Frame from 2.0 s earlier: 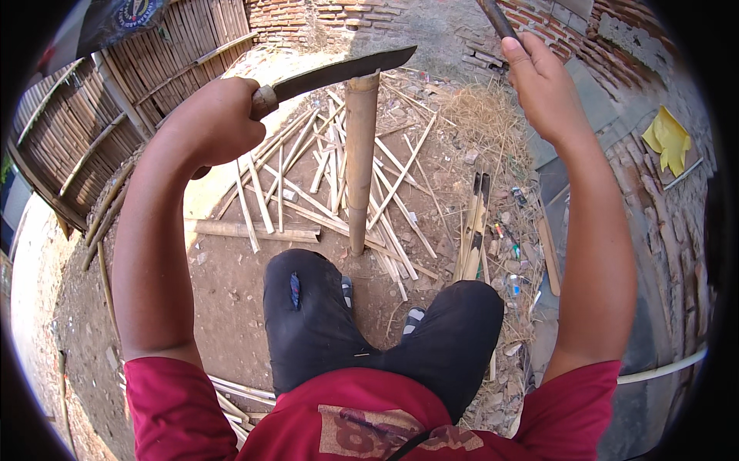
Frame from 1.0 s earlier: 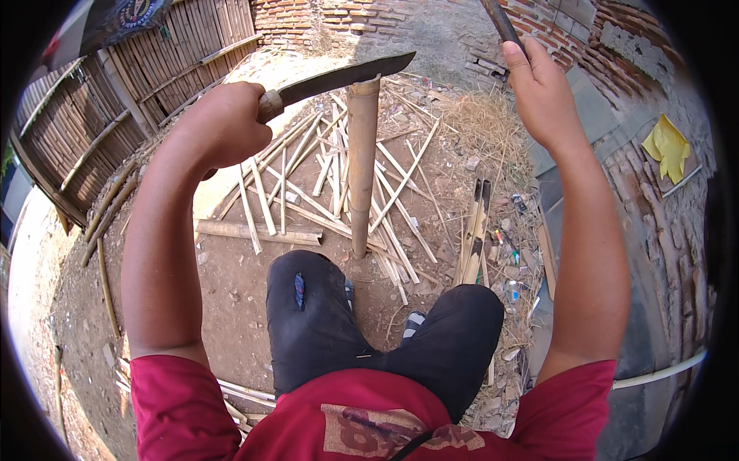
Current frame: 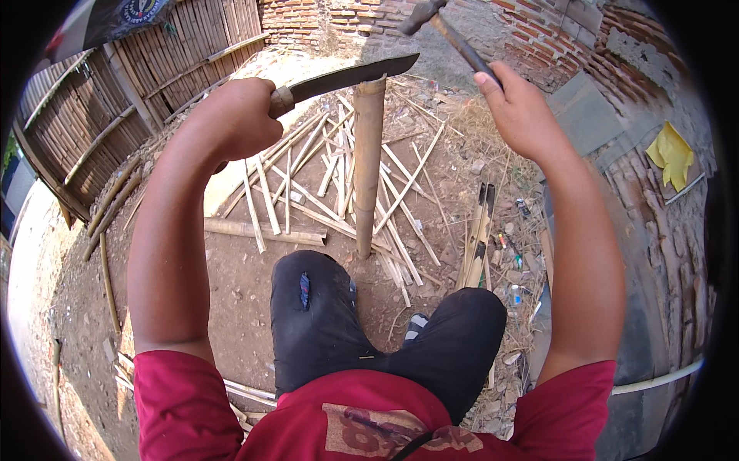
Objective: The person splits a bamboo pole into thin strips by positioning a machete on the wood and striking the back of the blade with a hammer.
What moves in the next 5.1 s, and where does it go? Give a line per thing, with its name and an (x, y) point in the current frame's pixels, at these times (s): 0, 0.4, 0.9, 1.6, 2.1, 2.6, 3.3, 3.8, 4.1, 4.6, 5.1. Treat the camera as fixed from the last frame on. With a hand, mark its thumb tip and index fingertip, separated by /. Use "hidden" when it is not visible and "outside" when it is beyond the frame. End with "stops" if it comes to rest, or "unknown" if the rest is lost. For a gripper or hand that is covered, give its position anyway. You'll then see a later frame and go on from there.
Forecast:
ball-peen hammer: (460, 44) (452, 55) (470, 29) (445, 60) (493, 18) (447, 45) (404, 29) (402, 41) (430, 26) (401, 36) (396, 42)
right hand: (483, 68)/(491, 77) (480, 66)/(489, 74) (477, 67)/(485, 77) (471, 71)/(481, 80) (479, 47)/(486, 51) (473, 62)/(480, 71) (429, 59)/(444, 65) (418, 80)/(435, 85) (424, 71)/(439, 77) (438, 68)/(446, 69) (417, 79)/(433, 84)

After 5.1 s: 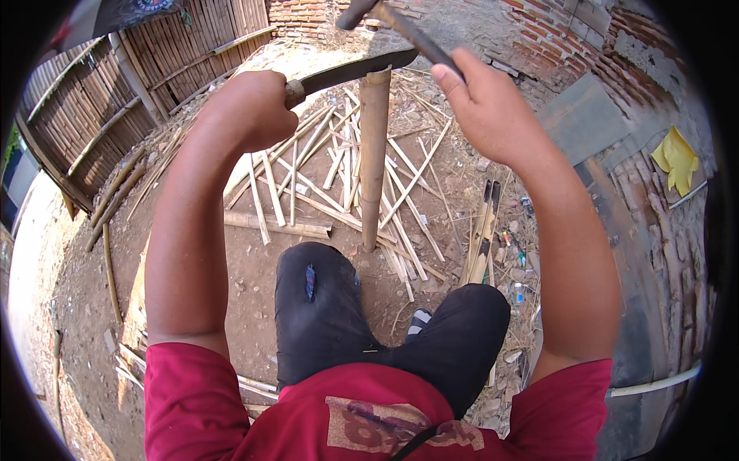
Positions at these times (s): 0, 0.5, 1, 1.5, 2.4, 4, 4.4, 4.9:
ball-peen hammer: (413, 35) (421, 32) (452, 23) (404, 53) (507, 18) (516, 11) (500, 48) (458, 52)
right hand: (434, 72)/(449, 78) (448, 63)/(463, 71) (438, 62)/(451, 67) (444, 69)/(457, 79) (496, 44)/(503, 63) (505, 33)/(510, 39) (503, 84)/(503, 86) (481, 89)/(496, 90)

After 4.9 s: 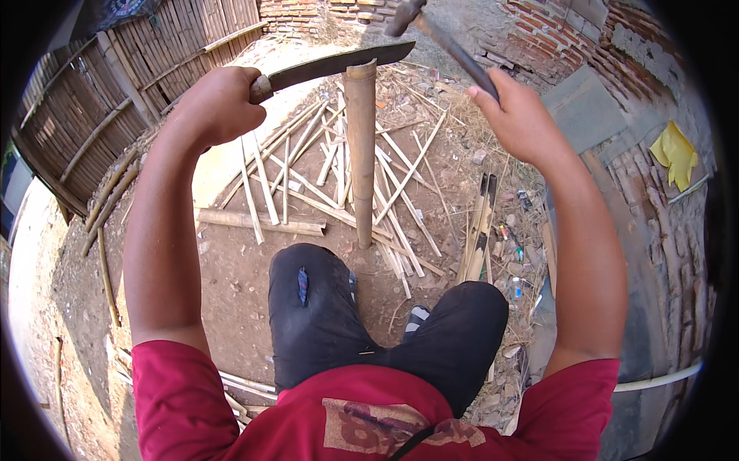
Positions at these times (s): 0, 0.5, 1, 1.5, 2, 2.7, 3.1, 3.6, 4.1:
ball-peen hammer: (448, 44) (457, 37) (529, 7) (447, 55) (481, 20) (460, 33) (497, 15) (475, 32) (445, 23)
right hand: (473, 82)/(489, 82) (482, 69)/(496, 80) (507, 37)/(517, 54) (485, 70)/(500, 83) (491, 59)/(505, 74) (478, 77)/(492, 89) (491, 55)/(502, 64) (471, 81)/(482, 85) (453, 65)/(461, 84)

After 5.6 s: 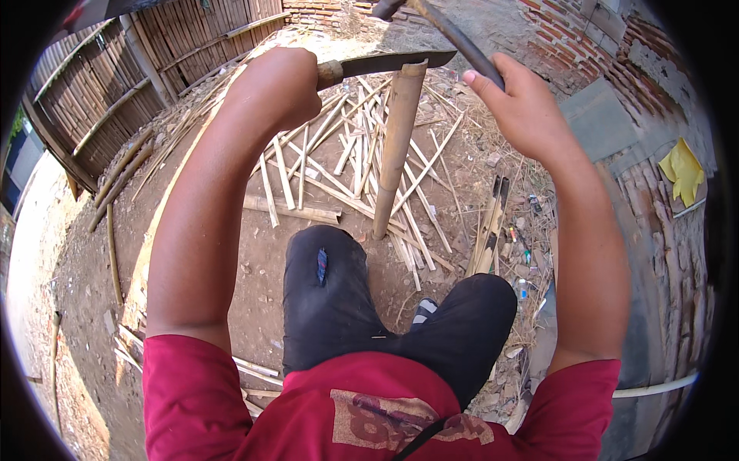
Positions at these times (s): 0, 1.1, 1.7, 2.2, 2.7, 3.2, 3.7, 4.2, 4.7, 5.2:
machete with wooden handle: (365, 65) (359, 66) (364, 66) (361, 68) (357, 71) (376, 92) (372, 78) (373, 79) (368, 78) (378, 83)
ball-peen hammer: (451, 32) (440, 56) (526, 20) (433, 69) (451, 46) (511, 32) (519, 38) (532, 31) (528, 34) (491, 66)
left hand: (305, 97)/(294, 85) (300, 96)/(291, 90) (303, 99)/(297, 92) (302, 99)/(293, 94) (296, 102)/(290, 98) (337, 149)/(322, 142) (314, 128)/(312, 121) (312, 123)/(313, 116) (308, 124)/(306, 112) (310, 122)/(311, 110)
right hand: (472, 73)/(488, 84) (473, 97)/(485, 99) (488, 73)/(500, 78) (477, 98)/(486, 96) (489, 94)/(492, 86) (508, 75)/(515, 70) (517, 75)/(524, 77) (536, 67)/(539, 61) (522, 74)/(526, 66) (534, 93)/(536, 86)

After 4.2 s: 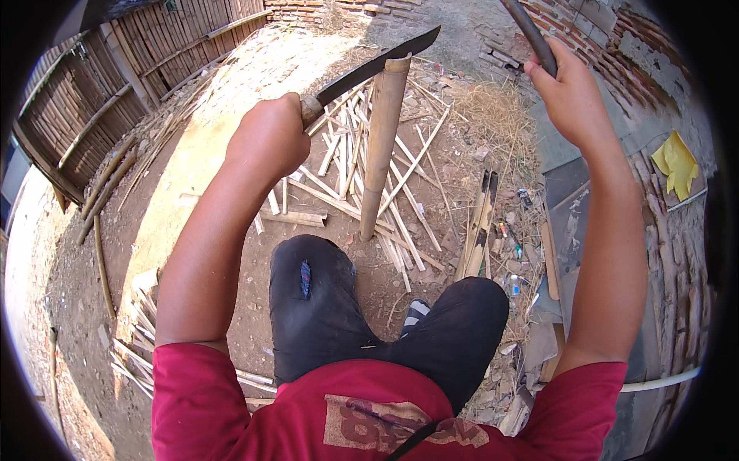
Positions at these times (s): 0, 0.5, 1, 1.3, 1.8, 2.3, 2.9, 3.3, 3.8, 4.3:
machete with wooden handle: (351, 81) (346, 80) (357, 85) (357, 76) (358, 71) (365, 75) (363, 75) (362, 78) stops
ball-peen hammer: (525, 24) (521, 27) (480, 62) (513, 47) (504, 57) (552, 42) (514, 62) (532, 54) (554, 60) (496, 76)
thick bamboo pole: (381, 148) (380, 147) (391, 151) (391, 149) (392, 145) (398, 149) stops
left hand: (287, 132)/(288, 125) (283, 133)/(281, 121) (285, 132)/(286, 119) (284, 121)/(285, 108) (284, 110)/(287, 103) (283, 110)/(291, 98) (279, 107)/(288, 94) (272, 104)/(283, 92) (271, 106)/(281, 93) (289, 114)/(283, 100)
right hand: (530, 64)/(533, 57) (514, 71)/(518, 62) (528, 92)/(529, 84) (547, 99)/(547, 88) (545, 91)/(546, 84) (562, 82)/(561, 70) (558, 109)/(554, 96) (559, 106)/(558, 98) (545, 114)/(546, 105) (533, 121)/(532, 110)

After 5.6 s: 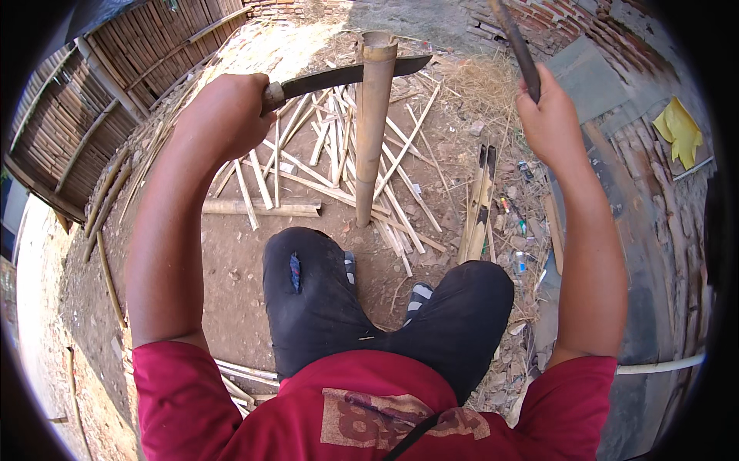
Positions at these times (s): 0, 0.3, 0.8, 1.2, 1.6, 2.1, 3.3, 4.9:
machete with wooden handle: (323, 80) (320, 84) (326, 87) (327, 87) (326, 89) (321, 93) (325, 106) (330, 112)
ball-peen hammer: (515, 39) (526, 37) (482, 63) (459, 82) (457, 82) (484, 59) (491, 58) (447, 98)
left hand: (269, 116)/(255, 104) (268, 117)/(254, 108) (270, 122)/(258, 114) (270, 119)/(257, 112) (267, 121)/(255, 112) (264, 124)/(253, 117) (271, 136)/(262, 134) (279, 143)/(265, 140)
right hand: (520, 92)/(521, 87) (517, 89)/(520, 87) (501, 119)/(505, 114) (498, 122)/(502, 112) (493, 124)/(494, 117) (501, 114)/(499, 106) (492, 120)/(494, 111) (482, 131)/(485, 124)

